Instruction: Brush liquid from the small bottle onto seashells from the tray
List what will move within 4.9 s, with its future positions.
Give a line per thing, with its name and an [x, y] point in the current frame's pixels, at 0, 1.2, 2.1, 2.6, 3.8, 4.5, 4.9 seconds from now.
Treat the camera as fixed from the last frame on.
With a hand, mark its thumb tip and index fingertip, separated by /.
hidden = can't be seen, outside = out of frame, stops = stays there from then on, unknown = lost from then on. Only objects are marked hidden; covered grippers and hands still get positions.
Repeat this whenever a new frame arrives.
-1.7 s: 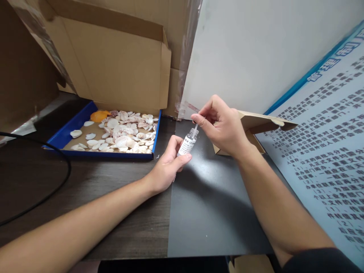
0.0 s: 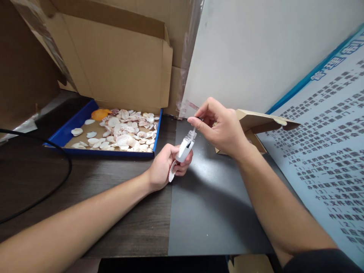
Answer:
small clear bottle with white label: [186, 147] [181, 147] [181, 145] [185, 148] [192, 127] stops
black bottle cap with brush: [200, 121] [193, 124] [197, 121] [213, 111] [226, 150] [215, 152] [209, 157]
pink and white scallop shell: [172, 172] [169, 171] [169, 169] [170, 169] hidden [183, 159] [181, 161]
left hand: [183, 150]/[185, 161] [179, 148]/[180, 160] [178, 147]/[180, 158] [184, 144]/[185, 160] [193, 133]/[187, 127] [188, 163]/[185, 162] [190, 164]/[182, 163]
right hand: [188, 121]/[200, 122] [185, 122]/[193, 125] [189, 117]/[199, 122] [209, 103]/[216, 110] [225, 137]/[224, 149] [211, 152]/[210, 153] [204, 155]/[206, 160]

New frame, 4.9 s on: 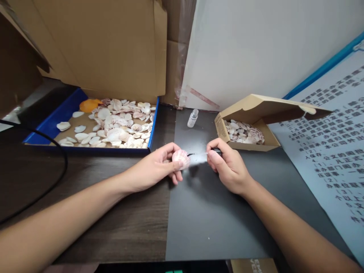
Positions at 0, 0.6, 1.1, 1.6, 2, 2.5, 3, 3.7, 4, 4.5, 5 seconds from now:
black bottle cap with brush: [213, 154] [209, 162] [211, 159] [221, 162] [218, 158] [220, 164] [217, 170] [219, 164] [214, 163] [215, 159] [219, 152]
pink and white scallop shell: [180, 159] [183, 158] [182, 159] [192, 151] [193, 159] [192, 160] [192, 163] stops
left hand: [190, 162]/[182, 161] [194, 166]/[187, 165] [191, 173]/[183, 169] [205, 165]/[194, 165] [199, 173]/[191, 171] [198, 173]/[190, 171] [200, 172]/[191, 175] [200, 173]/[187, 175] stops
right hand: [207, 152]/[209, 157] [199, 162]/[205, 168] [207, 158]/[211, 166] [211, 165]/[220, 171] [208, 158]/[220, 168] [207, 167]/[221, 174] [205, 178]/[218, 179] [210, 164]/[222, 174] [207, 164]/[213, 173] [214, 155]/[210, 165] [215, 152]/[217, 148]

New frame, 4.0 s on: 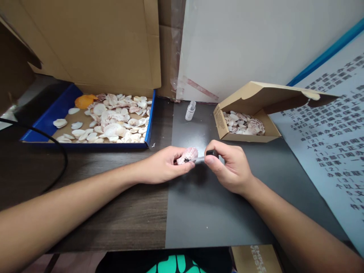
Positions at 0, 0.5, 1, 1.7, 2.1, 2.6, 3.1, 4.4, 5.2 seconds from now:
black bottle cap with brush: [211, 155] [212, 151] [216, 143] [216, 139] [212, 143] [212, 144] [213, 143] [217, 140] [222, 137]
pink and white scallop shell: [188, 156] [188, 155] [188, 155] [189, 155] [189, 156] [189, 157] [189, 158] [187, 143] [189, 143]
left hand: [198, 165]/[185, 168] [198, 164]/[186, 166] [199, 166]/[185, 167] [196, 167]/[188, 166] [197, 168]/[188, 167] [196, 168]/[187, 168] [196, 169]/[185, 169] [195, 155]/[190, 154] [196, 156]/[191, 155]
right hand: [203, 155]/[210, 165] [210, 147]/[208, 157] [212, 143]/[214, 140] [213, 142]/[210, 137] [207, 146]/[205, 141] [206, 144]/[204, 144] [207, 145]/[208, 142] [209, 144]/[210, 140] [214, 136]/[216, 138]

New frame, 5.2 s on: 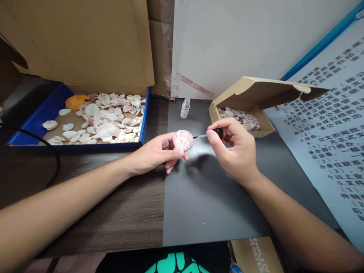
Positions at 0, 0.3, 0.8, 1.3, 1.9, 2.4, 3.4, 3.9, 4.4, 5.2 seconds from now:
black bottle cap with brush: [216, 133] [212, 138] [210, 140] [211, 141] [216, 134] [212, 137] [212, 142] [217, 136] [209, 138] [214, 130]
left hand: [190, 153]/[186, 152] [191, 153]/[184, 151] [189, 151]/[181, 148] [190, 150]/[180, 149] [190, 149]/[187, 144] [189, 148]/[185, 147] [189, 147]/[187, 144] [186, 147]/[187, 142] [187, 147]/[183, 148] [182, 145]/[180, 148]
right hand: [208, 132]/[209, 134] [202, 141]/[204, 139] [201, 143]/[203, 142] [204, 144]/[203, 143] [208, 135]/[210, 135] [204, 139]/[205, 138] [205, 141]/[206, 145] [208, 138]/[215, 134] [203, 141]/[212, 135] [209, 136]/[212, 131]

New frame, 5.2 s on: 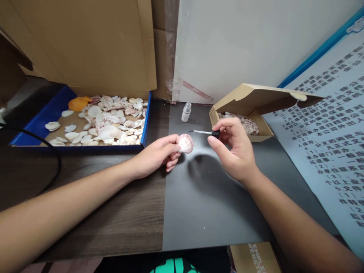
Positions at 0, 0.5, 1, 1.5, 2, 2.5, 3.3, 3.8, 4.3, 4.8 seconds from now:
black bottle cap with brush: [214, 134] [200, 146] [204, 146] [208, 148] [206, 154] [202, 154] [202, 160] [197, 164] [198, 157] [197, 163]
pink and white scallop shell: [185, 143] [182, 136] [182, 141] [183, 142] [183, 143] [182, 146] [183, 146] [182, 146] [179, 140] [180, 141]
left hand: [183, 148]/[181, 152] [181, 143]/[180, 143] [179, 146]/[182, 145] [182, 146]/[181, 148] [182, 144]/[178, 147] [181, 154]/[181, 149] [188, 151]/[182, 151] [183, 152]/[180, 152] [178, 144]/[176, 142] [180, 143]/[178, 142]
right hand: [209, 141]/[213, 136] [200, 149]/[196, 146] [201, 151]/[202, 147] [205, 152]/[204, 150] [206, 155]/[202, 155] [204, 155]/[197, 155] [204, 158]/[196, 158] [200, 163]/[193, 166] [198, 159]/[195, 159] [197, 163]/[194, 164]

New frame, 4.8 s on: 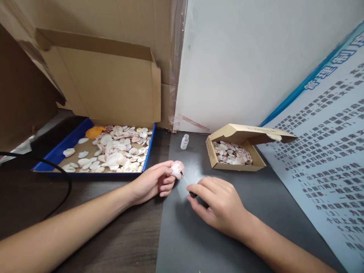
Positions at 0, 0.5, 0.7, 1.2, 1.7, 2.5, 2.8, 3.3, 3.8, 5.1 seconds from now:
black bottle cap with brush: [193, 193] [195, 192] [194, 192] [195, 192] [200, 197] [199, 193] [200, 200] [201, 197] [202, 192] [204, 192]
pink and white scallop shell: [177, 170] [178, 171] [178, 169] [178, 168] [179, 171] [179, 174] [178, 175] [179, 177] [179, 180] [177, 179]
left hand: [177, 172]/[176, 171] [179, 168]/[186, 167] [178, 165]/[182, 170] [179, 165]/[179, 160] [178, 163]/[181, 163] [178, 166]/[183, 165] [177, 166]/[183, 166] [179, 167]/[184, 168] [180, 169]/[185, 171] [177, 165]/[186, 173]
right hand: [192, 193]/[190, 194] [192, 194]/[191, 191] [191, 195]/[190, 192] [193, 193]/[192, 194] [197, 196]/[194, 196] [196, 194]/[193, 192] [195, 201]/[194, 201] [194, 196]/[195, 197] [196, 194]/[196, 194] [197, 196]/[196, 190]

